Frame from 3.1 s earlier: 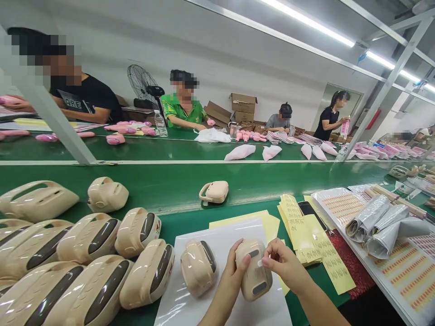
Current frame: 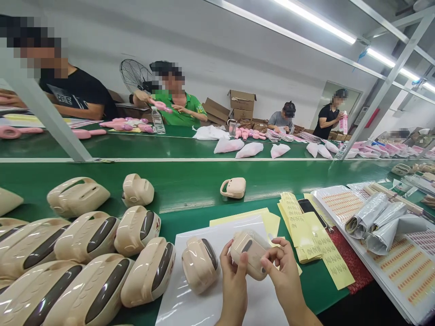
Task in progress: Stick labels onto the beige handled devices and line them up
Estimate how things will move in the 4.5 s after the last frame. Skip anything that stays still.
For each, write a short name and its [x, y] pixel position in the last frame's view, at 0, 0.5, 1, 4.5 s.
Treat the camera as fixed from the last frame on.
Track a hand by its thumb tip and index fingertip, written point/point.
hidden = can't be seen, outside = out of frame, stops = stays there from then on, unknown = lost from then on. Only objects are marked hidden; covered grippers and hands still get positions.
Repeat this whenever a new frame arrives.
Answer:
beige handled device: [251, 254] [251, 254] [251, 253] [175, 214]
beige handled device: [234, 187] [234, 187] [234, 187] [248, 266]
left hand: [240, 250]/[234, 240] [239, 250]/[233, 241] [239, 249]/[233, 241] [230, 269]/[236, 253]
right hand: [262, 255]/[272, 242] [261, 254]/[270, 244] [258, 255]/[268, 240] [296, 223]/[301, 228]

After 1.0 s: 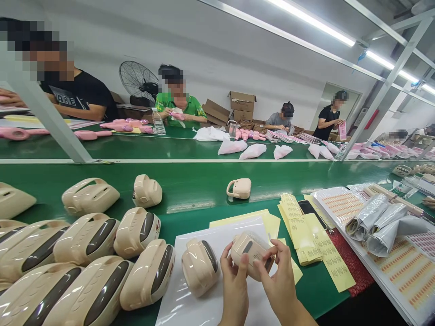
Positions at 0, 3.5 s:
beige handled device: [251, 255] [174, 216]
beige handled device: [239, 188] [249, 269]
left hand: [239, 251]/[233, 243] [230, 271]/[236, 255]
right hand: [258, 257]/[268, 242] [296, 224]/[301, 229]

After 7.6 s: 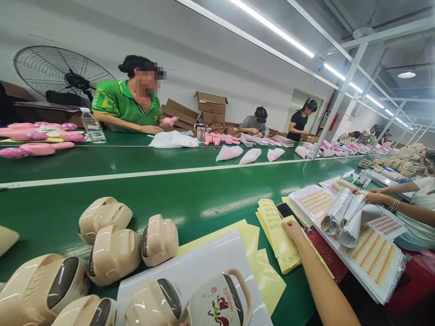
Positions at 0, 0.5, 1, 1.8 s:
beige handled device: hidden hidden [221, 300] [228, 289]
right hand: [282, 220]/[283, 225] [282, 221]/[283, 224] [273, 225]/[276, 234] [235, 280]/[241, 287]

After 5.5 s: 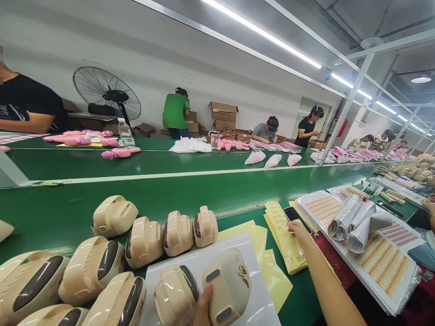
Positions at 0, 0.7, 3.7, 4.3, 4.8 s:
beige handled device: [226, 286] [235, 273] [231, 219] stops
beige handled device: [114, 216] [114, 216] hidden hidden [232, 288]
left hand: [214, 276]/[221, 266] [225, 266]/[218, 255] unknown
right hand: [282, 220]/[285, 228] [242, 270]/[247, 276] [270, 238]/[273, 238] [281, 227]/[282, 230] [279, 224]/[280, 222]

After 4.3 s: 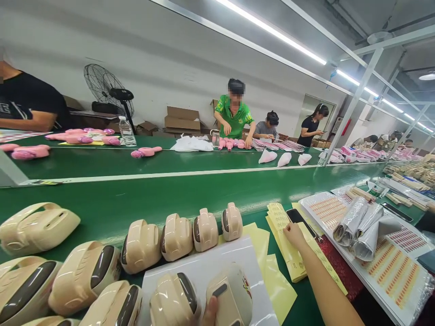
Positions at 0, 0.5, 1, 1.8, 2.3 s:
beige handled device: hidden [233, 297] [233, 297] [235, 287] [234, 286]
right hand: [284, 229]/[285, 233] [281, 227]/[283, 224] [281, 225]/[281, 228] [243, 283]/[249, 286] [242, 284]/[247, 287]

